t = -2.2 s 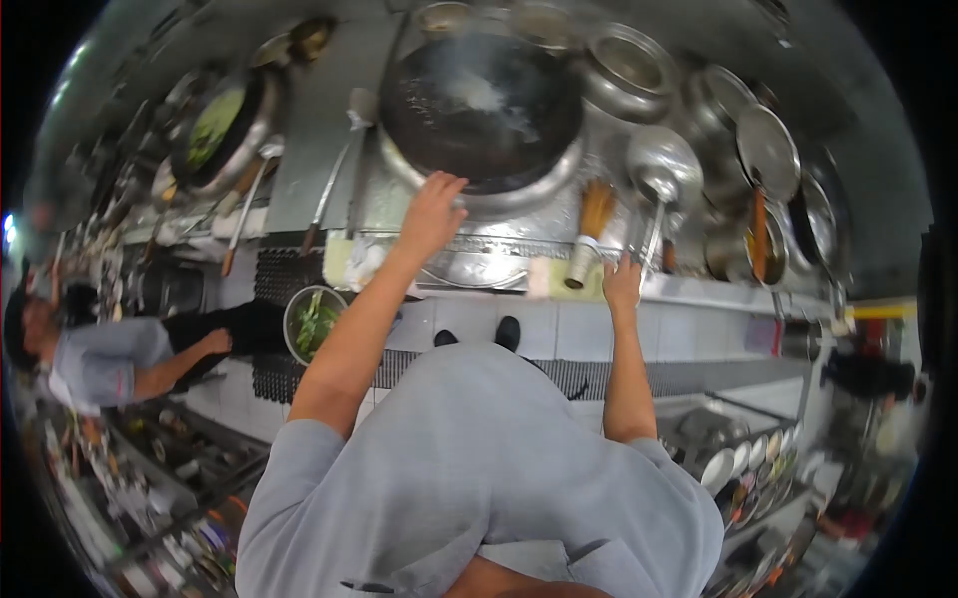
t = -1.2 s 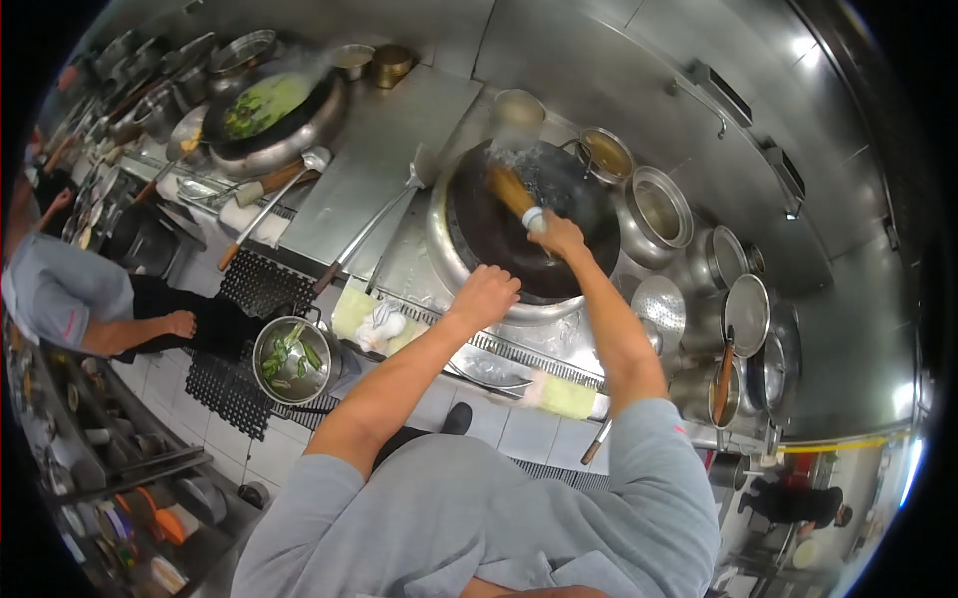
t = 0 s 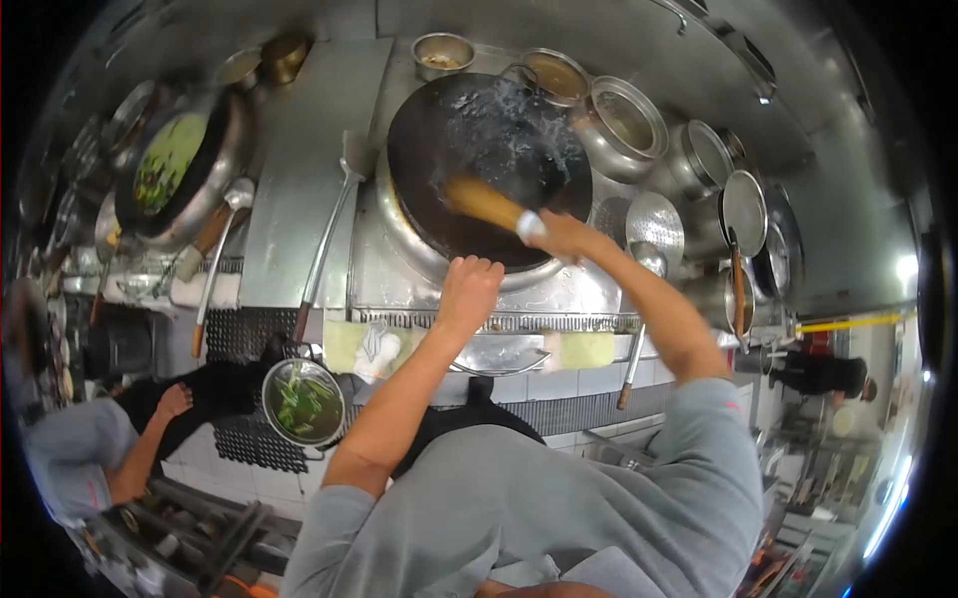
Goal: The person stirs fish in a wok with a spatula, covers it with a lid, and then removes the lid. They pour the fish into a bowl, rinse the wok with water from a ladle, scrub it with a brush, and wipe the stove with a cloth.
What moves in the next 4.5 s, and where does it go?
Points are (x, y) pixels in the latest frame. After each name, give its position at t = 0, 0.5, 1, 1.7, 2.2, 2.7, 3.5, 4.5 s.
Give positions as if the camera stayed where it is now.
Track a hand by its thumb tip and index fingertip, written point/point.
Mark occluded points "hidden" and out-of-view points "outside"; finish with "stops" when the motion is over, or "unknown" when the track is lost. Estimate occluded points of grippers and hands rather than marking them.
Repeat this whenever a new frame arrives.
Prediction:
black wok: (489, 172) (495, 174) (498, 178) (495, 179) (493, 174) (522, 186) (534, 234) (567, 260)
bamboo wok brush: (501, 212) (552, 215) (495, 129) (491, 210) (586, 184) (579, 236) (523, 286) (620, 213)
left hand: (498, 280)/(493, 285) (501, 277)/(493, 281) (519, 286)/(519, 288) (537, 286)/(538, 287) (540, 282)/(537, 285) (497, 350)/(506, 324) (518, 345)/(506, 350) (535, 322)/(513, 344)
right hand: (534, 235)/(551, 217) (569, 228)/(580, 201) (480, 163)/(501, 164) (521, 234)/(542, 218) (586, 211)/(603, 190) (605, 255)/(608, 237) (572, 328)/(581, 298) (620, 246)/(629, 245)

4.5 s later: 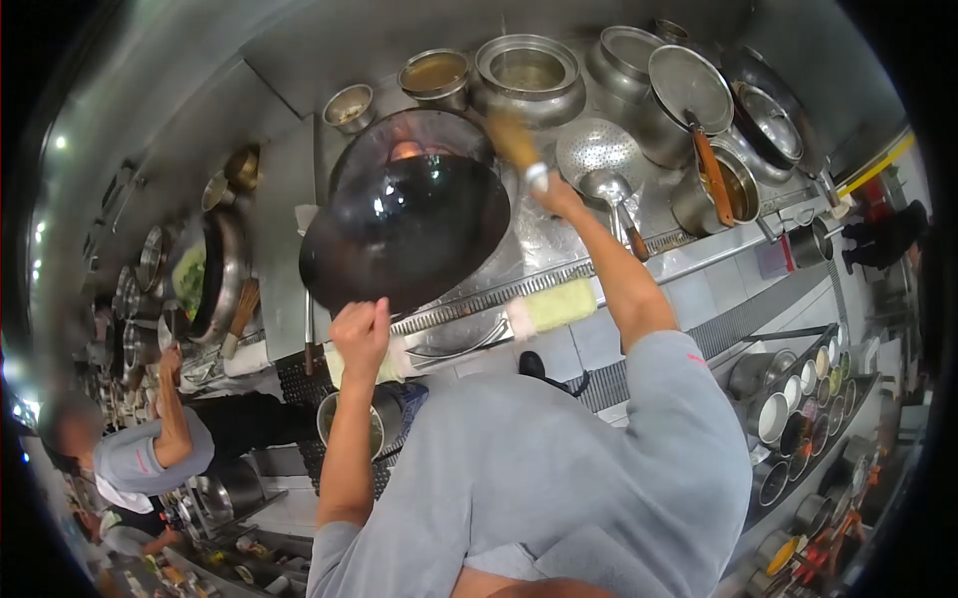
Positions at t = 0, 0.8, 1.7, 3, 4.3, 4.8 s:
black wok: (406, 235) (374, 219) (386, 199) (389, 213) (413, 190) (413, 190)
bamboo wok brush: (524, 158) (475, 188) (395, 209) (552, 226) (560, 246) (560, 246)
left hand: (385, 297)/(372, 320) (308, 286)/(327, 294) (319, 240)/(326, 272) (303, 279)/(319, 292) (400, 488)/(396, 480) (376, 373)/(347, 345)
right hand: (530, 190)/(549, 184) (489, 247)/(506, 220) (411, 234)/(416, 234) (548, 237)/(556, 245) (552, 334)/(552, 332) (575, 409)/(580, 401)

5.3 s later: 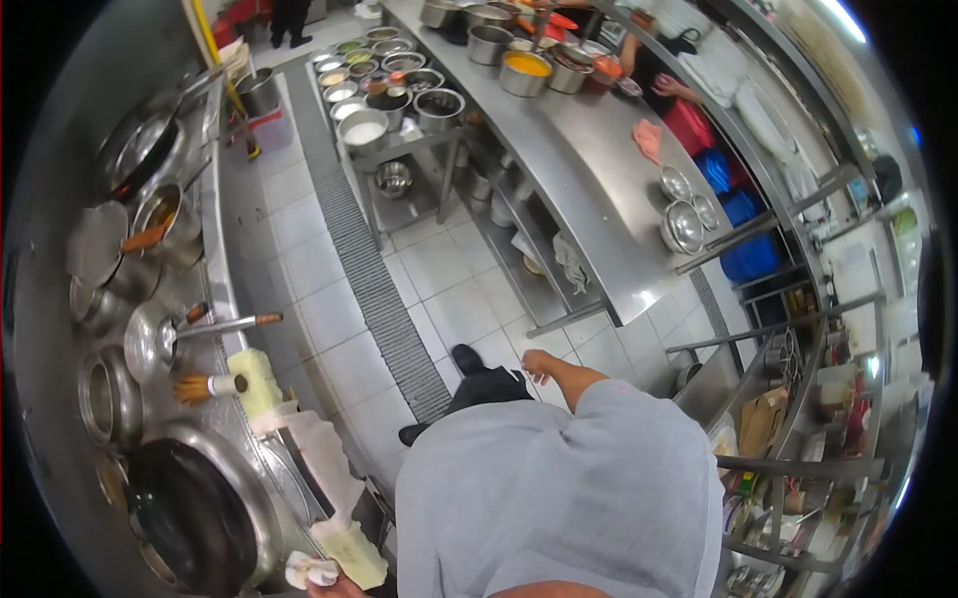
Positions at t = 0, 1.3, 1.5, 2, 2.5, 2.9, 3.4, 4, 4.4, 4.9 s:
crumpled white cloth: (310, 570) (780, 166) (767, 152) (767, 152) (767, 152) (767, 152) hidden hidden hidden hidden
folded stack of white paper towels: hidden hidden hidden (412, 125) (412, 125) (408, 122) (386, 110) (325, 221) (313, 288) (311, 283)
left hand: (300, 564)/(297, 554) (774, 170)/(791, 166) (691, 191)/(707, 184) (359, 454)/(362, 456) (394, 356)/(389, 351) (346, 351)/(333, 350) (355, 195)/(339, 189) (320, 237)/(313, 235) (292, 302)/(301, 303) (309, 287)/(300, 287)
right hand: (521, 367)/(521, 364) (637, 269)/(641, 258) (630, 261)/(635, 246) (536, 206)/(531, 189) (438, 138)/(436, 124) (408, 137)/(405, 128) (407, 111)/(386, 108) (333, 194)/(317, 222) (335, 282)/(309, 276) (323, 275)/(302, 267)

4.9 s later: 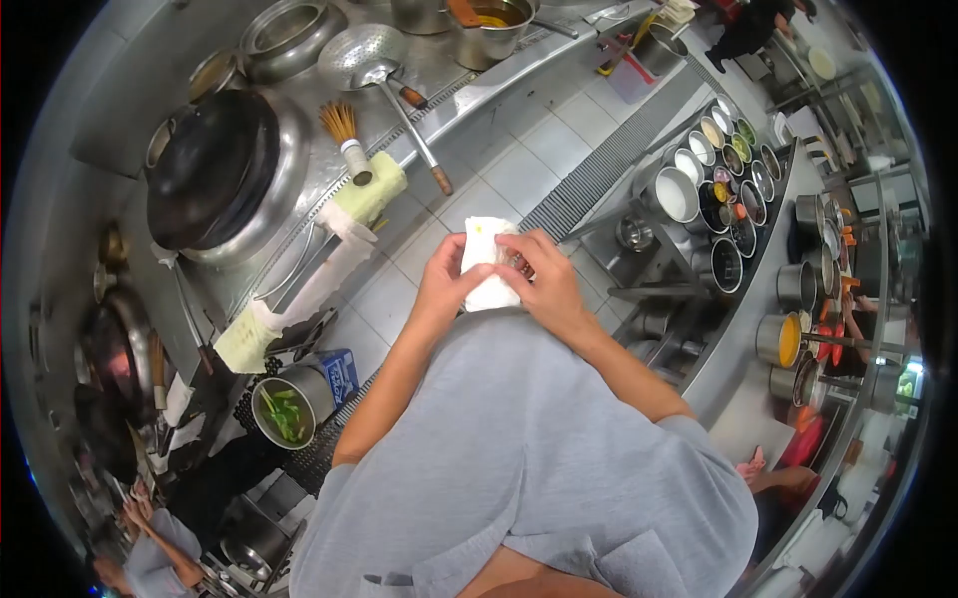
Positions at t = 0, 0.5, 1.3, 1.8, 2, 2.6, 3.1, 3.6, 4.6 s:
folded stack of white paper towels: (489, 263) (492, 265) (597, 243) (716, 260) (718, 246) (716, 234) hidden hidden hidden
white paper towel: hidden hidden hidden hidden (695, 311) (667, 291) (566, 224) (391, 283) (303, 140)
left hand: (485, 258)/(482, 243) (493, 269)/(488, 239) (581, 241)/(582, 219) (699, 257)/(699, 253) (698, 250)/(705, 248) (690, 246)/(697, 241) (562, 228)/(552, 229) (409, 300)/(398, 290) (444, 440)/(441, 439)
right hand: (504, 270)/(503, 241) (499, 283)/(506, 233) (609, 259)/(601, 244) (712, 270)/(718, 254) (691, 307)/(695, 299) (671, 297)/(671, 282) (578, 227)/(575, 203) (396, 276)/(391, 278) (307, 141)/(299, 136)

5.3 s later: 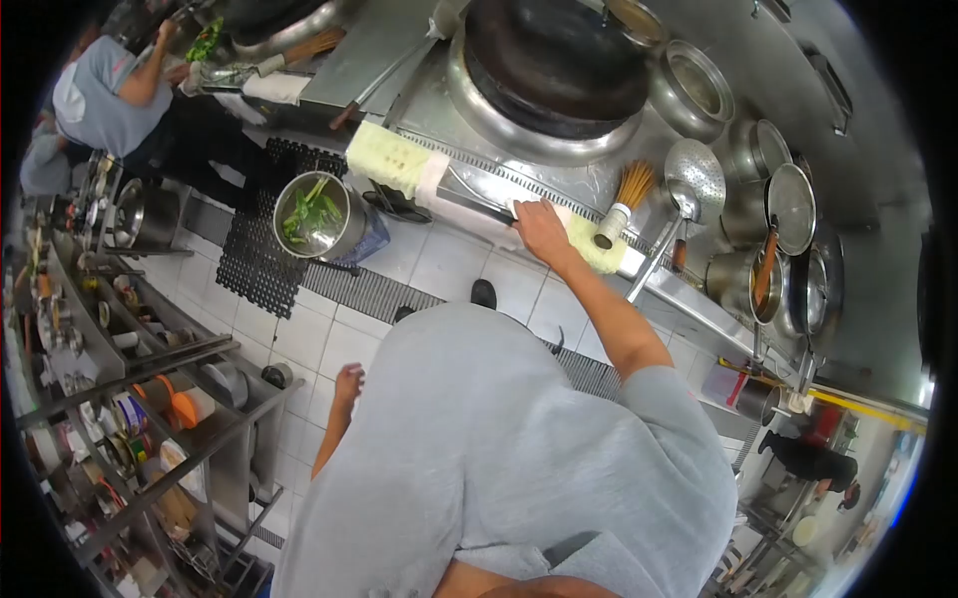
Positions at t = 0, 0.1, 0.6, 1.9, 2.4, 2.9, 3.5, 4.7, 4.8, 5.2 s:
white paper towel: (518, 223) (516, 212) (484, 204) (444, 167) (463, 164) (383, 249) (373, 256) (448, 169) (444, 172) (586, 205)
left hand: (359, 368)/(359, 363) (365, 375)/(363, 371) (348, 373)/(346, 365) (348, 332)/(348, 322) (360, 283)/(362, 273) (373, 257)/(373, 259) (378, 276)/(380, 265) (351, 316)/(351, 304) (358, 312)/(359, 301) (353, 304)/(354, 293)
right hand: (526, 226)/(520, 205) (522, 226)/(519, 206) (482, 215)/(487, 195) (443, 164)/(449, 166) (475, 150)/(462, 153) (391, 233)/(381, 226) (387, 245)/(374, 245) (460, 190)/(457, 171) (458, 186)/(454, 165) (591, 207)/(587, 195)

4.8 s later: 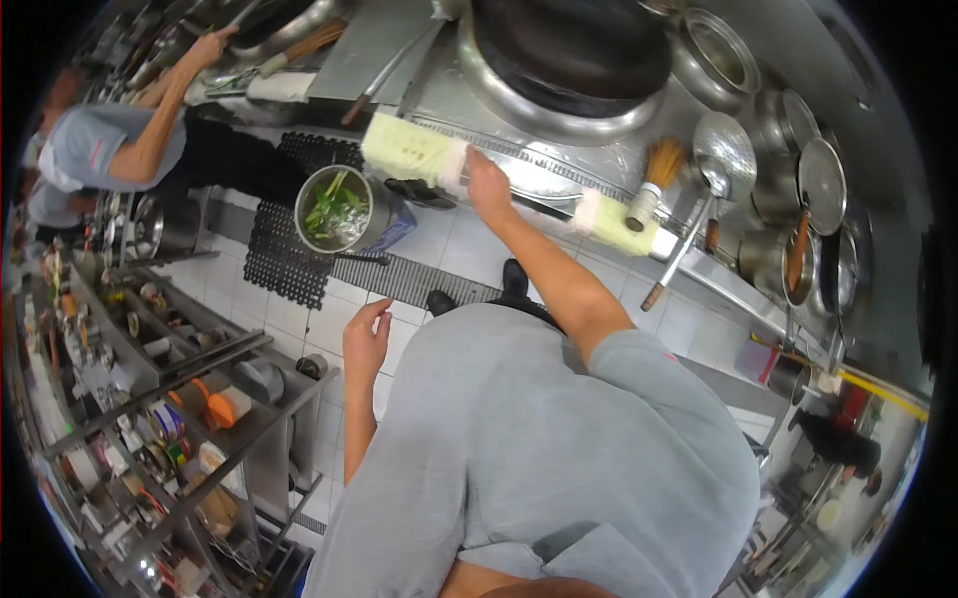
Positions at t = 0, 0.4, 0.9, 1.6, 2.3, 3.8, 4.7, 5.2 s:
white paper towel: (465, 161) (615, 187) (537, 187) (526, 180) hidden (576, 207) (468, 169) (561, 206)
left hand: (387, 314)/(387, 302) (381, 306)/(381, 295) (390, 379)/(389, 372) (434, 412)/(432, 405) (416, 381)/(413, 374) (408, 375)/(409, 368) (360, 380)/(360, 371) (337, 330)/(340, 323)
right hand: (481, 175)/(475, 153) (620, 190)/(616, 177) (545, 189)/(542, 190) (521, 171)/(521, 171) (608, 157)/(608, 158) (581, 219)/(582, 214) (489, 200)/(478, 175) (566, 218)/(565, 207)

